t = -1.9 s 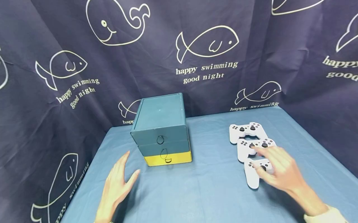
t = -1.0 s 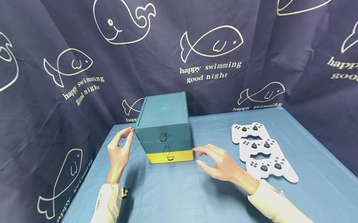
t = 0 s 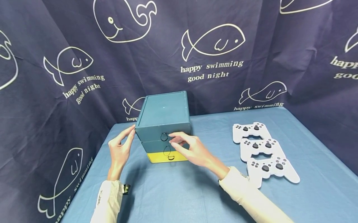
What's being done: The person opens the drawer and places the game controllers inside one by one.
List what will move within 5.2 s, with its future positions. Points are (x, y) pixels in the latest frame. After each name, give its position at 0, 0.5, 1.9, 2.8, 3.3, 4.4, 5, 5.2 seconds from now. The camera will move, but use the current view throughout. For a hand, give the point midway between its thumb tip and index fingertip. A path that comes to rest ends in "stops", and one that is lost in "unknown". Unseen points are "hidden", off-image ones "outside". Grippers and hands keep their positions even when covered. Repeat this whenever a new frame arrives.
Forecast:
teal plastic drawer with loop handle: (163, 133) (163, 132) (163, 137) (162, 144) (162, 150) (160, 163) stops
right hand: (174, 142) (165, 139) (163, 146) (162, 157) (162, 163) (160, 178) stops

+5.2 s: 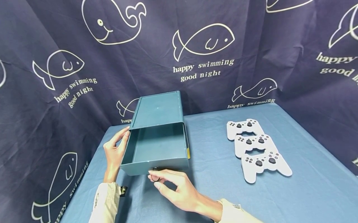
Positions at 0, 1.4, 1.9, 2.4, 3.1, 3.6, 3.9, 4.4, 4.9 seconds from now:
right hand: (156, 179) (255, 129) (269, 123) (270, 123) (263, 123) (261, 123) (259, 125) stops

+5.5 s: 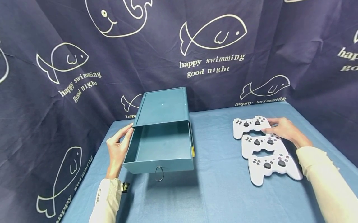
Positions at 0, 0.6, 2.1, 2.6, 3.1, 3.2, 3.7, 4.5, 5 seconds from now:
white game controller: (252, 123) (252, 121) (246, 125) (236, 127) (231, 125) (229, 126) (216, 127) (193, 127) (180, 130)
right hand: (268, 125) (269, 122) (266, 127) (257, 130) (253, 129) (250, 129) (237, 130) (216, 128) (204, 130)

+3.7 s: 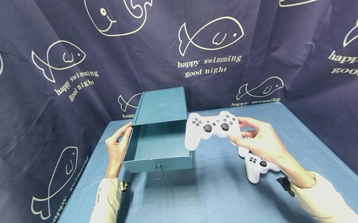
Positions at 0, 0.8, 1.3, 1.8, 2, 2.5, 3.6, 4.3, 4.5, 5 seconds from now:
white game controller: (215, 126) (193, 126) (180, 128) (173, 130) (171, 131) (168, 133) (164, 138) (157, 138) stops
right hand: (235, 128) (215, 126) (203, 129) (196, 130) (194, 131) (190, 132) (187, 139) (180, 141) (180, 142) (179, 145)

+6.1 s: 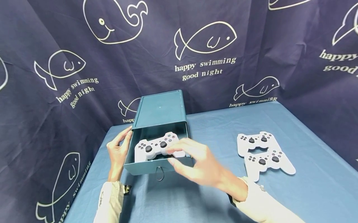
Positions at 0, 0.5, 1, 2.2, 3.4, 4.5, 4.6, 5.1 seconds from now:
teal plastic drawer with loop handle: (158, 164) (158, 164) (158, 163) (158, 161) (159, 154) (159, 148) (159, 147) (159, 144)
right hand: (171, 157) (169, 178) (161, 179) (158, 178) (159, 168) (160, 160) stops

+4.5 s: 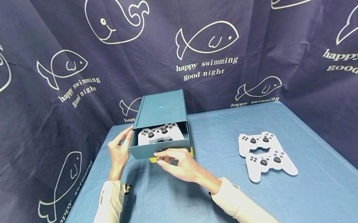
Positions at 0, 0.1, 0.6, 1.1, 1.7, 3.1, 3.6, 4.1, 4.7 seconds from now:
teal plastic drawer with loop handle: (160, 147) (160, 147) (160, 144) (160, 141) (161, 139) (161, 134) (161, 133) stops
right hand: (160, 160) (161, 160) (160, 158) (160, 155) (161, 152) (161, 145) (161, 143) stops

